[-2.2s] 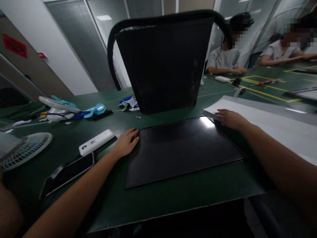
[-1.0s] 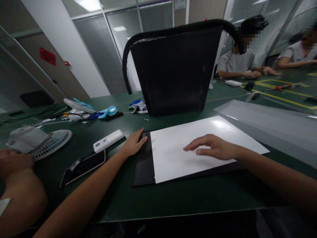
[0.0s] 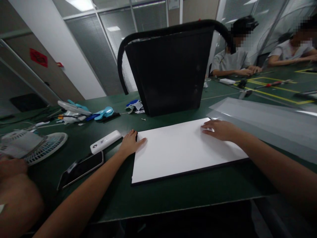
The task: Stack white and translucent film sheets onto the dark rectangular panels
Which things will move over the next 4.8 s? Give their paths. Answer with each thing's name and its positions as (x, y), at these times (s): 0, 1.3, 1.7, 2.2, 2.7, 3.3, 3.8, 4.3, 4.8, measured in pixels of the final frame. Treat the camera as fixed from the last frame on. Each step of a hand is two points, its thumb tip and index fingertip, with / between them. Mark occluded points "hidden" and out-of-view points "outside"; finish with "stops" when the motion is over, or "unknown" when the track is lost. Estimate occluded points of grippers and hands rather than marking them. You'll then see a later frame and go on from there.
dark rectangular panel: (187, 173) (186, 170) (183, 166) (183, 166) (183, 166) (182, 166) (182, 165) (184, 166) hidden
white film sheet: (183, 148) (182, 147) (179, 144) stops
translucent film sheet: (267, 126) (267, 126) (267, 126) (267, 126) (274, 127) (274, 128) (277, 128) (242, 123) (197, 142)
left hand: (145, 139)/(137, 132) (137, 136)/(138, 140) (140, 137)/(137, 133) (141, 137)/(136, 133) (141, 137)/(136, 131) (141, 136)/(137, 132) (141, 137)/(137, 132) (141, 136)/(138, 132) (138, 132)/(139, 133)
right hand: (203, 131)/(201, 128) (215, 117)/(213, 118) (207, 125)/(207, 121) (213, 122)/(218, 116) (230, 117)/(246, 113) (230, 117)/(243, 116) (233, 117)/(240, 115) (221, 111)/(224, 117) (189, 146)/(182, 142)

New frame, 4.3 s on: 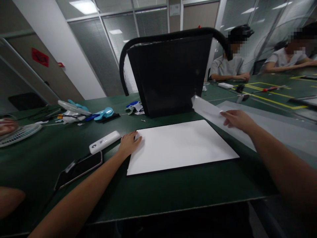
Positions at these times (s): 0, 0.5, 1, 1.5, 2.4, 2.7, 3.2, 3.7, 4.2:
translucent film sheet: (238, 126) (194, 142) (193, 144) (183, 147) (177, 148) (176, 152) (177, 147) stops
right hand: (219, 114)/(222, 119) (187, 147)/(181, 144) (199, 133)/(196, 130) (192, 139)/(191, 135) (190, 146)/(185, 141) (190, 146)/(186, 144) (191, 143)/(189, 142) (192, 144)/(189, 145) (191, 144)/(187, 141)

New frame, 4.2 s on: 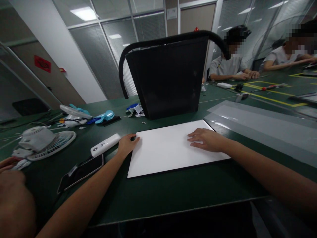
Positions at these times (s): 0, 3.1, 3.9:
translucent film sheet: (268, 127) hidden (184, 151)

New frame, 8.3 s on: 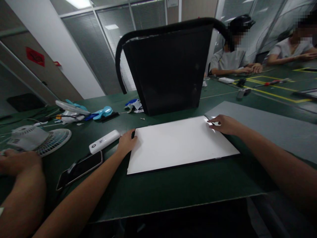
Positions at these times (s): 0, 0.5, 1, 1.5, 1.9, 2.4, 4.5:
right hand: (210, 126)/(208, 123) (210, 126)/(208, 124) (225, 117)/(240, 114) (222, 118)/(237, 115) (226, 118)/(236, 115) unknown

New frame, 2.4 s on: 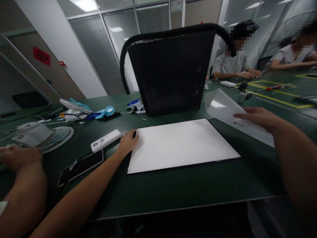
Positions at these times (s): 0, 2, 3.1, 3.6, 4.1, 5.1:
translucent film sheet: hidden hidden (188, 143) (181, 143) (179, 143) (178, 145)
left hand: (136, 136)/(136, 130) (136, 131)/(137, 131) (136, 131)/(137, 131) (135, 129)/(137, 133) (135, 130)/(138, 134) (139, 133)/(140, 135)

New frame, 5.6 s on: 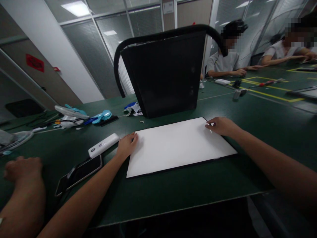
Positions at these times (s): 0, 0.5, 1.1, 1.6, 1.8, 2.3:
left hand: (137, 136)/(138, 136) (135, 136)/(134, 135) (134, 139)/(133, 135) (134, 139)/(134, 136) (133, 138)/(135, 139) (133, 138)/(134, 144)
right hand: (207, 126)/(207, 125) (208, 124)/(210, 123) (208, 126)/(209, 124) (207, 126)/(207, 124) (208, 125)/(209, 125) (209, 119)/(211, 122)

